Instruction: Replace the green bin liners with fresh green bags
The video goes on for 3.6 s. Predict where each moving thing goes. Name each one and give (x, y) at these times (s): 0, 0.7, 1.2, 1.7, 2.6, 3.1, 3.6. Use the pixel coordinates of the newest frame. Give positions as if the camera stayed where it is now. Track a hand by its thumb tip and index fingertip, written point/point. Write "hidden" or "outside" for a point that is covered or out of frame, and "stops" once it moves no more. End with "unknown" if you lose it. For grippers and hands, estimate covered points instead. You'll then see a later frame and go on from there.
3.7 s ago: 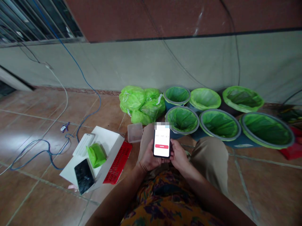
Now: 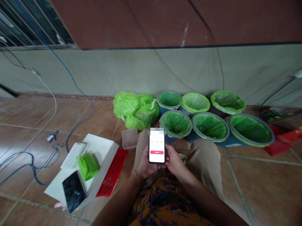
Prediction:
smartphone with lit timer screen: (157, 146) (156, 147) (157, 147) (156, 146) (153, 147) (148, 150) (149, 148)
left hand: (149, 146)/(165, 149) (149, 146)/(165, 149) (149, 146)/(164, 149) (148, 146)/(165, 149) (145, 145)/(163, 151) (141, 147)/(159, 157) (143, 146)/(160, 154)
right hand: (164, 145)/(161, 148) (164, 145)/(162, 148) (164, 145)/(162, 149) (164, 145)/(162, 150) (161, 145)/(159, 152) (153, 149)/(153, 153) (157, 147)/(154, 149)

